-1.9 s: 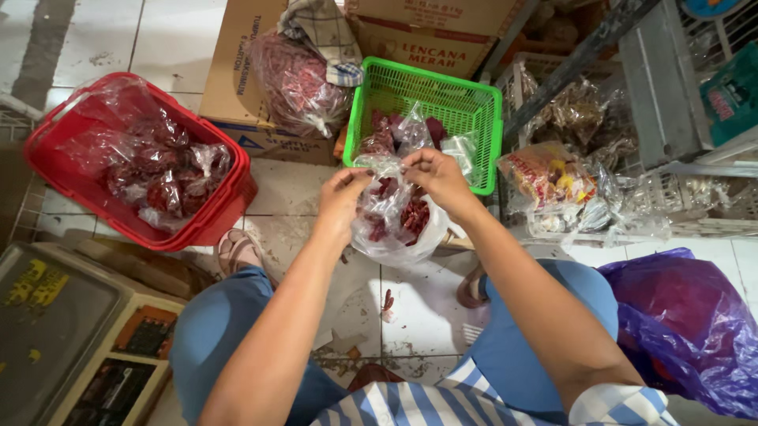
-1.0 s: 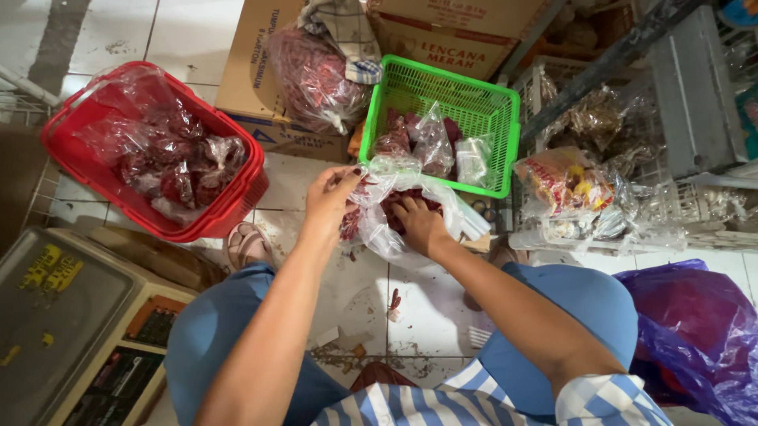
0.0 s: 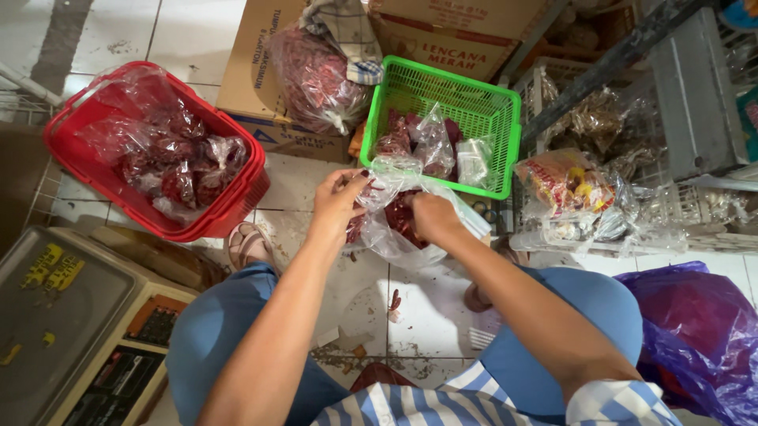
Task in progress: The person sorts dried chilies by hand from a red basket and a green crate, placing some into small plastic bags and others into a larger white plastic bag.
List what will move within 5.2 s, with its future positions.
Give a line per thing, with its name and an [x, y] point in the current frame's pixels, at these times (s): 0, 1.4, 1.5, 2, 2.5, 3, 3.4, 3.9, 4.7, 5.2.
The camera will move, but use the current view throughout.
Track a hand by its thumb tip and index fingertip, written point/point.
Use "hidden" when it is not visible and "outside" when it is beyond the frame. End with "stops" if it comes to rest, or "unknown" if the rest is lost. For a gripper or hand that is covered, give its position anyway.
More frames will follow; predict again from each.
small clear bag of dried chilies: [359, 215] [393, 224] [394, 224] [394, 219] [396, 214] [395, 210] [393, 201] [402, 205] [396, 184] [360, 178]
handful of dried red chilies: [411, 209] [419, 197] [420, 197] [405, 189] hidden hidden hidden hidden hidden hidden
left hand: [363, 178]/[361, 173] [408, 188]/[414, 184] [408, 189]/[414, 184] [392, 180]/[400, 176] [387, 173]/[395, 171] [383, 186]/[374, 177] [375, 172]/[374, 170] [397, 187]/[391, 179] [378, 168]/[375, 167] [350, 168]/[350, 165]
right hand: [417, 222]/[410, 206] [426, 205]/[422, 193] [423, 204]/[421, 194] [416, 195]/[406, 183] [426, 184]/[428, 172] [417, 180]/[415, 173] [425, 173]/[423, 164] [426, 172]/[419, 171] [431, 158]/[426, 161] [437, 207]/[439, 194]

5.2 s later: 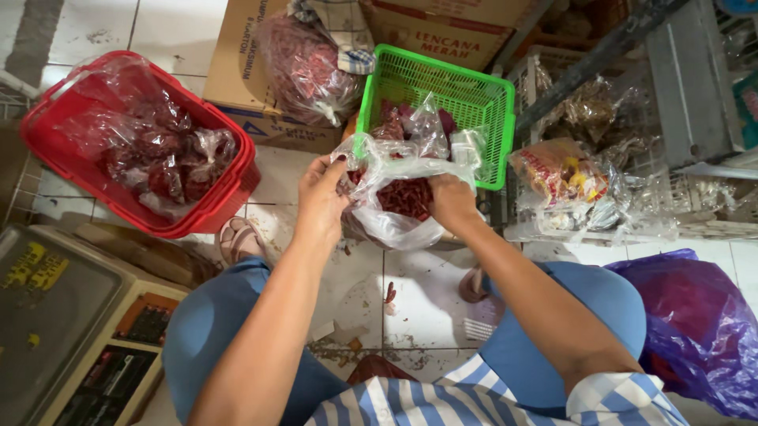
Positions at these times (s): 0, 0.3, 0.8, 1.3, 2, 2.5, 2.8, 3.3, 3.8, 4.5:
small clear bag of dried chilies: [353, 172] [355, 174] [361, 176] [363, 178] [365, 178] [379, 179] [388, 185] [374, 192] stops
handful of dried red chilies: hidden hidden hidden hidden [412, 194] [439, 158] [416, 173] [421, 163] [415, 179] [412, 166]
left hand: [343, 161]/[343, 159] [346, 164]/[346, 161] [350, 167]/[352, 164] [353, 168]/[353, 167] [356, 169]/[356, 166] [371, 173]/[369, 166] [381, 171]/[384, 162] [408, 187]/[406, 165] [410, 189]/[408, 165] [404, 188]/[401, 160]
right hand: [431, 201]/[433, 187] [427, 207]/[433, 182] [415, 214]/[436, 191] [418, 209]/[433, 179] [418, 204]/[416, 190] [439, 166]/[435, 158] [417, 186]/[418, 175] [418, 175]/[414, 169] [420, 193]/[410, 184] [421, 191]/[407, 160]

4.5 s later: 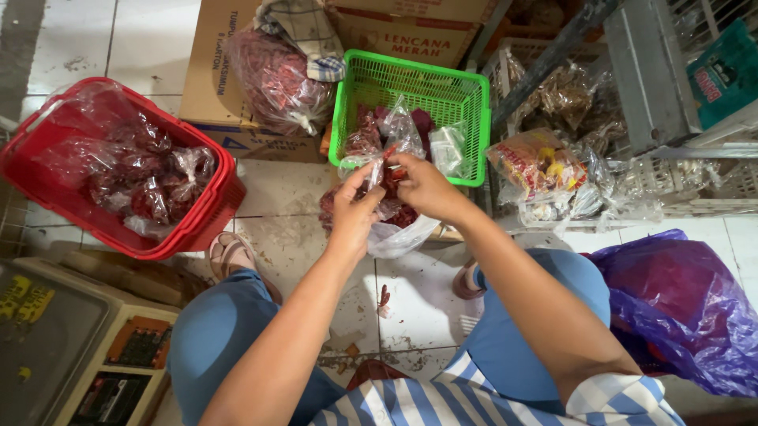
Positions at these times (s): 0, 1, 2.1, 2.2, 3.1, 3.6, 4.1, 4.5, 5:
small clear bag of dried chilies: [353, 196] [368, 184] [345, 180] [343, 179] [347, 182] stops
handful of dried red chilies: hidden hidden hidden hidden hidden hidden hidden [399, 199] [415, 169]
left hand: [383, 191]/[378, 164] [373, 185]/[370, 160] [328, 170]/[328, 157] [326, 170]/[326, 158] [338, 174]/[337, 160] [338, 175]/[336, 162] [338, 174]/[336, 163] [338, 174]/[338, 161] [344, 175]/[343, 161]
right hand: [400, 193]/[384, 163] [401, 171]/[401, 156] [413, 162]/[411, 160] [420, 184]/[420, 181] [392, 213]/[395, 175] [403, 207]/[401, 186] [405, 201]/[401, 191] [403, 200]/[396, 192] [428, 178]/[426, 168]

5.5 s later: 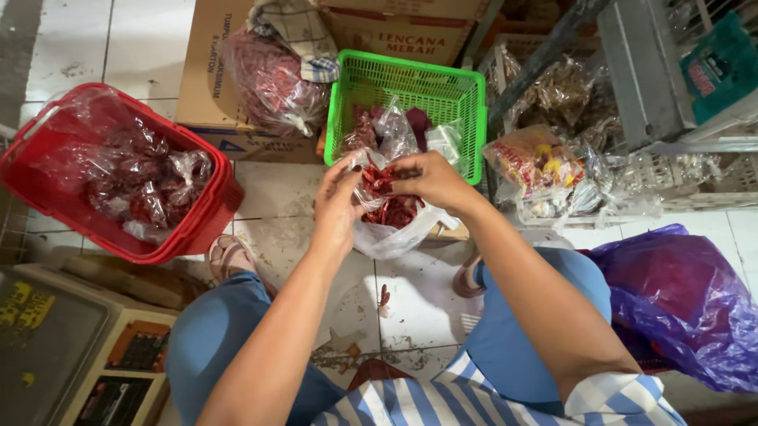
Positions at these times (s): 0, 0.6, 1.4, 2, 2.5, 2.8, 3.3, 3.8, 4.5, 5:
small clear bag of dried chilies: [361, 186] [351, 199] [379, 184] [383, 184] [439, 123] [455, 122] [395, 170] [438, 104] [437, 142] [438, 142]
left hand: [355, 173]/[356, 156] [397, 204]/[394, 172] [372, 183]/[370, 153] [361, 179]/[360, 162] [354, 177]/[356, 163] [356, 179]/[357, 164] [397, 205]/[384, 170] [379, 198]/[368, 174] [379, 202]/[366, 180] [373, 199]/[362, 177]
right hand: [392, 188]/[387, 179] [394, 186]/[385, 178] [394, 180]/[396, 171] [404, 164]/[404, 158] [487, 98]/[490, 91] [479, 110]/[480, 101] [440, 134]/[437, 127] [463, 112]/[464, 104] [406, 160]/[405, 146] [417, 128]/[415, 124]

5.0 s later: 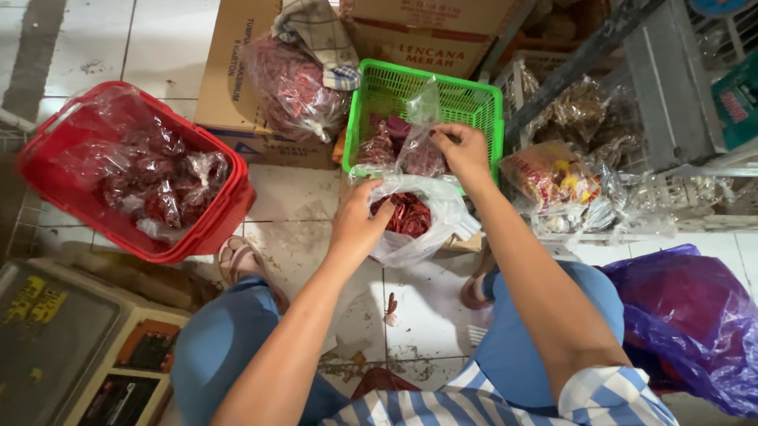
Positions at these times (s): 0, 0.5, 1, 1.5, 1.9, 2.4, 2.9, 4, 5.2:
empty clear plastic bag: hidden hidden hidden hidden hidden hidden [464, 223] [459, 205] [403, 216]
left hand: [389, 204]/[379, 182] [371, 193]/[362, 169] [374, 190]/[357, 165] [361, 183]/[348, 159] [385, 205]/[376, 183] [388, 208]/[385, 193] [390, 206]/[388, 195] [421, 209]/[413, 175] [386, 196]/[390, 194]
right hand: [435, 136]/[433, 131] [443, 128]/[445, 111] [413, 181]/[418, 170] [440, 180]/[438, 173] [464, 222]/[463, 217] [467, 220]/[461, 215] [471, 202]/[471, 200] [451, 181]/[447, 178] [419, 190]/[414, 191]

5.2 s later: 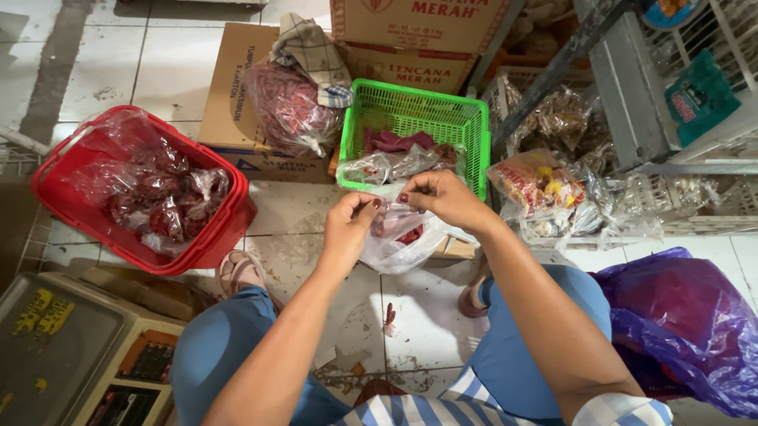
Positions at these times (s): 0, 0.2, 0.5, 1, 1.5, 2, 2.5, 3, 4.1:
empty clear plastic bag: [393, 225] [393, 224] [368, 213] [340, 185] [340, 183] [346, 182] [346, 175] [352, 172] [383, 212]
left hand: [376, 206]/[380, 204] [379, 211]/[379, 212] [329, 184]/[328, 182] [236, 164]/[236, 170] [239, 168]/[238, 170] [237, 167]/[238, 171] [244, 169]/[242, 173] [263, 172]/[249, 167] [365, 197]/[361, 201]
right hand: [407, 200]/[403, 201] [404, 201]/[401, 202] [398, 235]/[395, 226] [438, 176]/[435, 176] [448, 178]/[440, 158] [451, 173]/[449, 173] [449, 167]/[448, 168] [445, 165]/[443, 163] [395, 199]/[400, 193]

